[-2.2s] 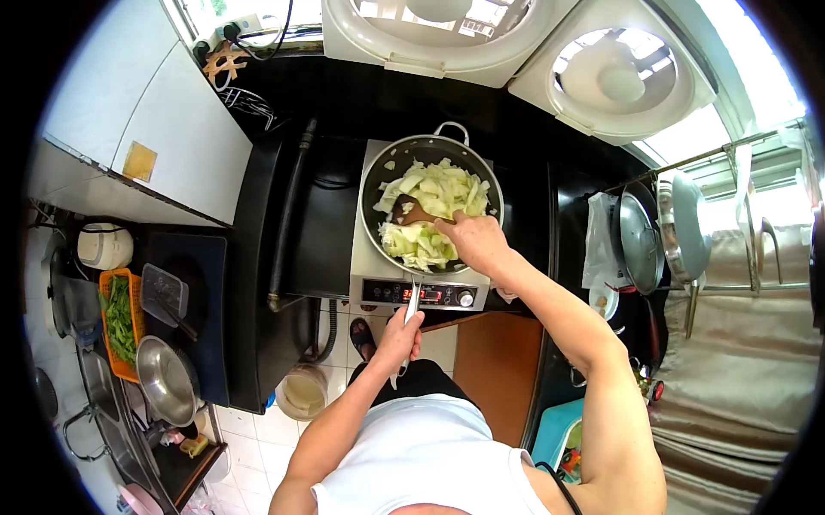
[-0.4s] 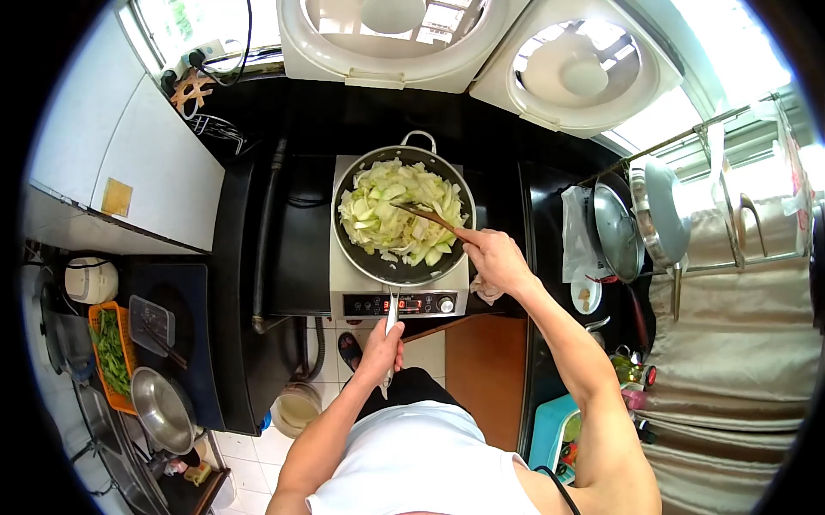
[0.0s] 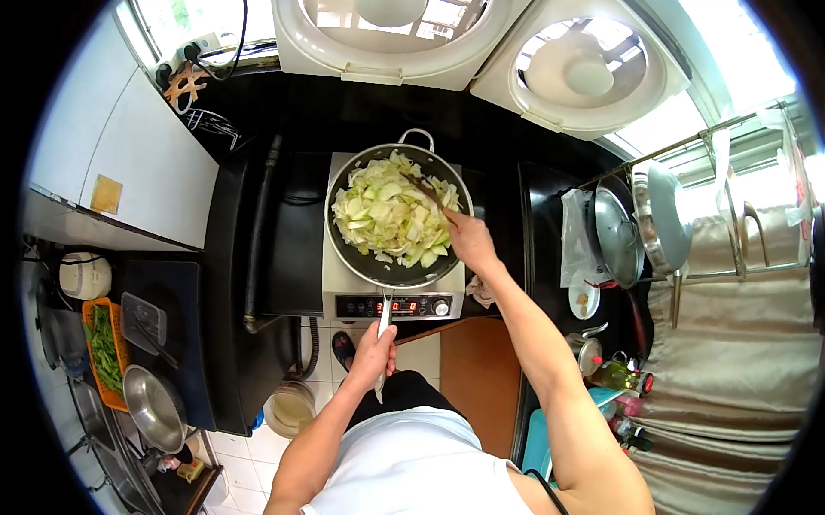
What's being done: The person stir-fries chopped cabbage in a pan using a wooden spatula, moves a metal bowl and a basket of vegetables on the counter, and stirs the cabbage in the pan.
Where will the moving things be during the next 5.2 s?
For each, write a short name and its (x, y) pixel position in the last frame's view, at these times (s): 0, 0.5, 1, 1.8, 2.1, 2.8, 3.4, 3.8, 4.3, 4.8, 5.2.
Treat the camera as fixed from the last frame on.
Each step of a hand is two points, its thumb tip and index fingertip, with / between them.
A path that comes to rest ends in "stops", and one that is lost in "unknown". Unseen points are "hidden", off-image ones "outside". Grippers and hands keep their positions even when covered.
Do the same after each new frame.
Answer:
wooden spatula: (432, 197) (481, 240) (454, 229) (431, 215) (419, 206) (389, 182) (378, 217) (389, 245) (424, 281) (442, 270) (430, 241)
chopped cabbage: (392, 212) (392, 226) (384, 221) (379, 213) (378, 215) (378, 221) (390, 228) (405, 219) (401, 224) (397, 215) (401, 209)
right hand: (454, 224)/(446, 210) (516, 252)/(500, 247) (489, 241)/(474, 231) (469, 234)/(454, 223) (457, 224)/(444, 213) (426, 200)/(412, 189) (415, 228)/(399, 221) (435, 254)/(415, 247) (454, 290)/(442, 281) (478, 286)/(469, 276) (458, 262)/(448, 250)

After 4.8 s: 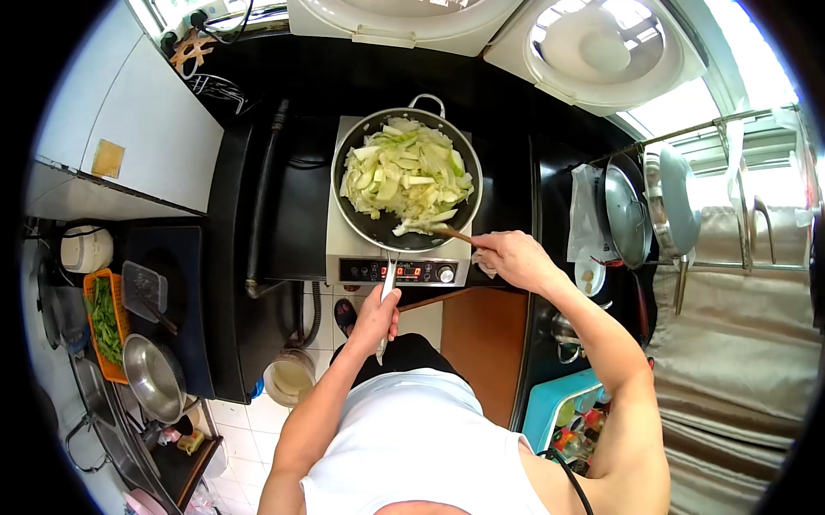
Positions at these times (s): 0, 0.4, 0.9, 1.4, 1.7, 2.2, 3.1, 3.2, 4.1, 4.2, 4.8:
wooden spatula: (449, 233) (438, 204) (456, 178) (450, 183) (493, 209) (447, 182) (461, 236) (442, 224) (447, 147) (443, 150) (486, 201)
right hand: (484, 251)/(476, 240) (465, 226)/(455, 214) (484, 208)/(475, 192) (477, 205)/(469, 194) (523, 223)/(510, 215) (481, 202)/(467, 190) (499, 247)/(486, 240) (472, 239)/(460, 230) (472, 176)/(465, 162) (463, 178)/(456, 166) (516, 213)/(501, 209)

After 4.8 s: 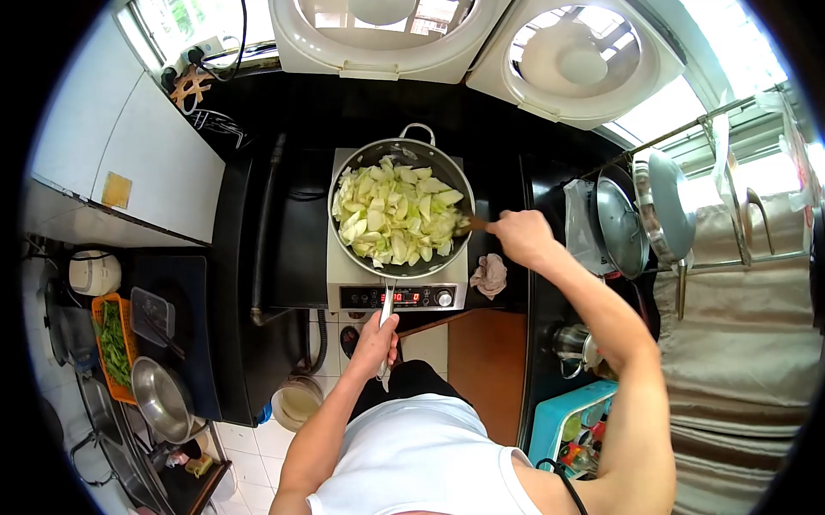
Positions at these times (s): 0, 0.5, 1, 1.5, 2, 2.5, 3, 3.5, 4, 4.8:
wooden spatula: (477, 224) (460, 224) (435, 222) (414, 203) (396, 199) (418, 198) (390, 177) (386, 200) (414, 245) (424, 262)
chopped cabbage: (396, 212) (390, 209) (385, 203) (383, 208) (379, 212) (377, 209) (381, 210) (397, 217) (400, 213) (399, 209)
right hand: (506, 235)/(492, 231) (494, 238)/(479, 229) (467, 239)/(455, 228) (452, 221)/(439, 210) (434, 210)/(421, 201) (460, 217)/(447, 205) (430, 196)/(418, 183) (425, 206)/(408, 204) (458, 257)/(442, 246) (459, 280)/(445, 268)

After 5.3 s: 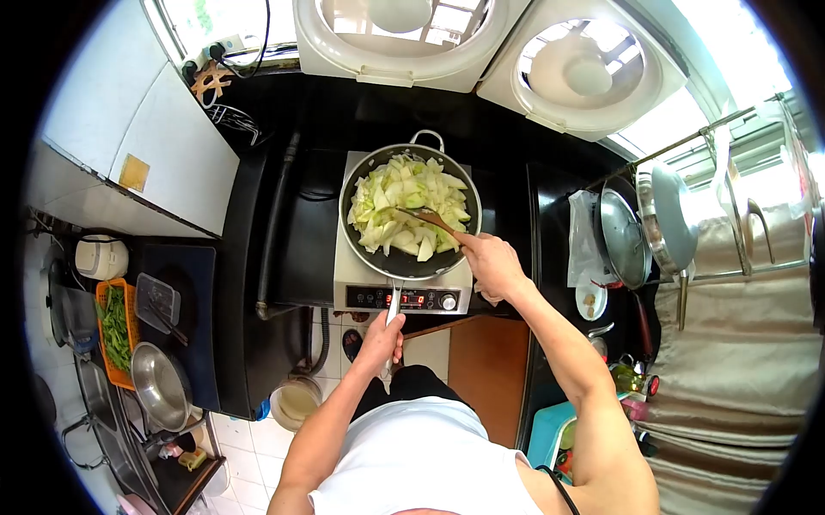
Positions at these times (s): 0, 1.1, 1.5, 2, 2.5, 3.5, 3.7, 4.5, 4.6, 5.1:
wooden spatula: (437, 220) (488, 222) (443, 214) (463, 247) (442, 211) (451, 195) (442, 213) (485, 236) (460, 238) (466, 254)
chopped cabbage: (407, 205) (405, 219) (399, 214) (399, 214) (395, 209) (402, 217) (401, 219) (399, 219) (397, 219) (396, 211)
right hand: (466, 246)/(461, 233) (518, 233)/(506, 226) (474, 230)/(459, 220) (495, 256)/(481, 249) (478, 232)/(466, 220) (473, 221)/(467, 209) (464, 237)/(462, 224) (513, 248)/(500, 242) (490, 248)/(476, 242) (498, 268)/(485, 259)

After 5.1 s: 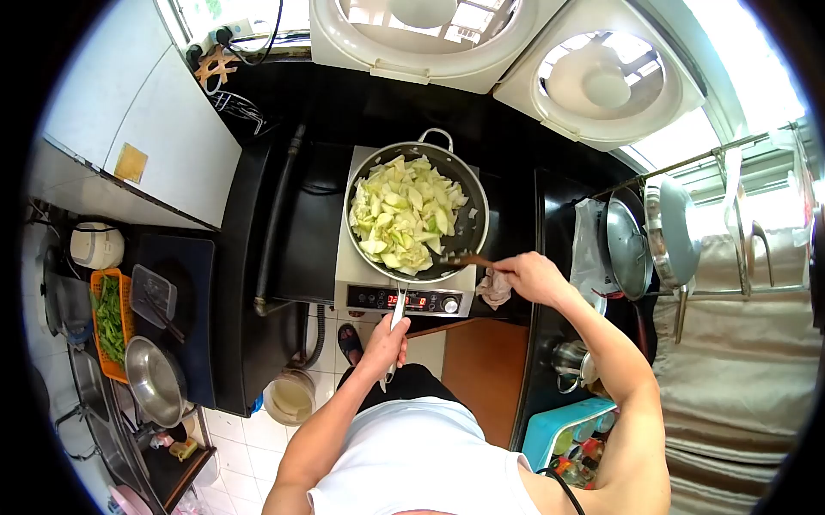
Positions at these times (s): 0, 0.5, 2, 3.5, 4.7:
wooden spatula: (473, 260) (434, 230) (413, 183) (438, 283) (437, 227)
right hand: (505, 276)/(492, 266) (463, 258)/(455, 242) (444, 210)/(433, 197) (466, 294)/(454, 283) (459, 255)/(456, 240)

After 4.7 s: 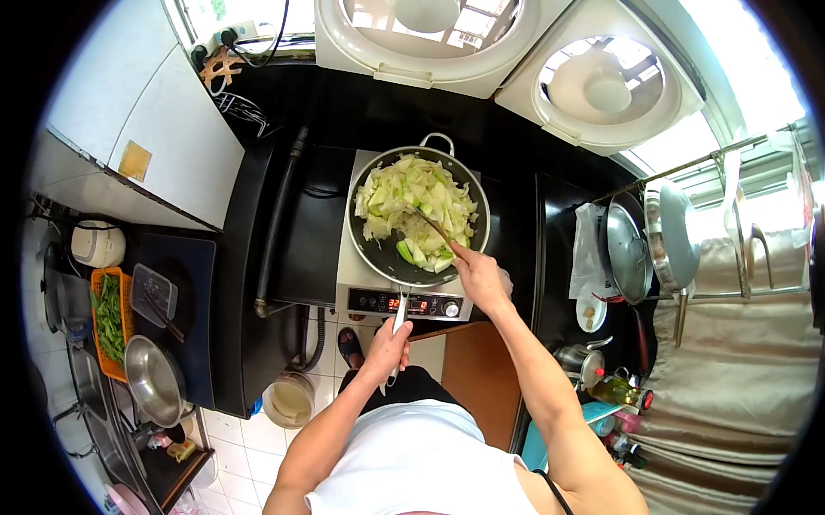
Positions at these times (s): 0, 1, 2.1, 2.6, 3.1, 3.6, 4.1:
wooden spatula: (438, 230) (469, 224) (441, 241) (444, 208) (428, 195) (449, 196) (410, 192)
chopped cabbage: (415, 209) (411, 223) (408, 209) (406, 210) (404, 221) (408, 223) (402, 225)
right hand: (460, 258)/(458, 243) (504, 246)/(493, 233) (467, 262)/(457, 248) (475, 233)/(465, 219) (454, 214)/(440, 202) (463, 220)/(456, 204) (434, 214)/(425, 198)

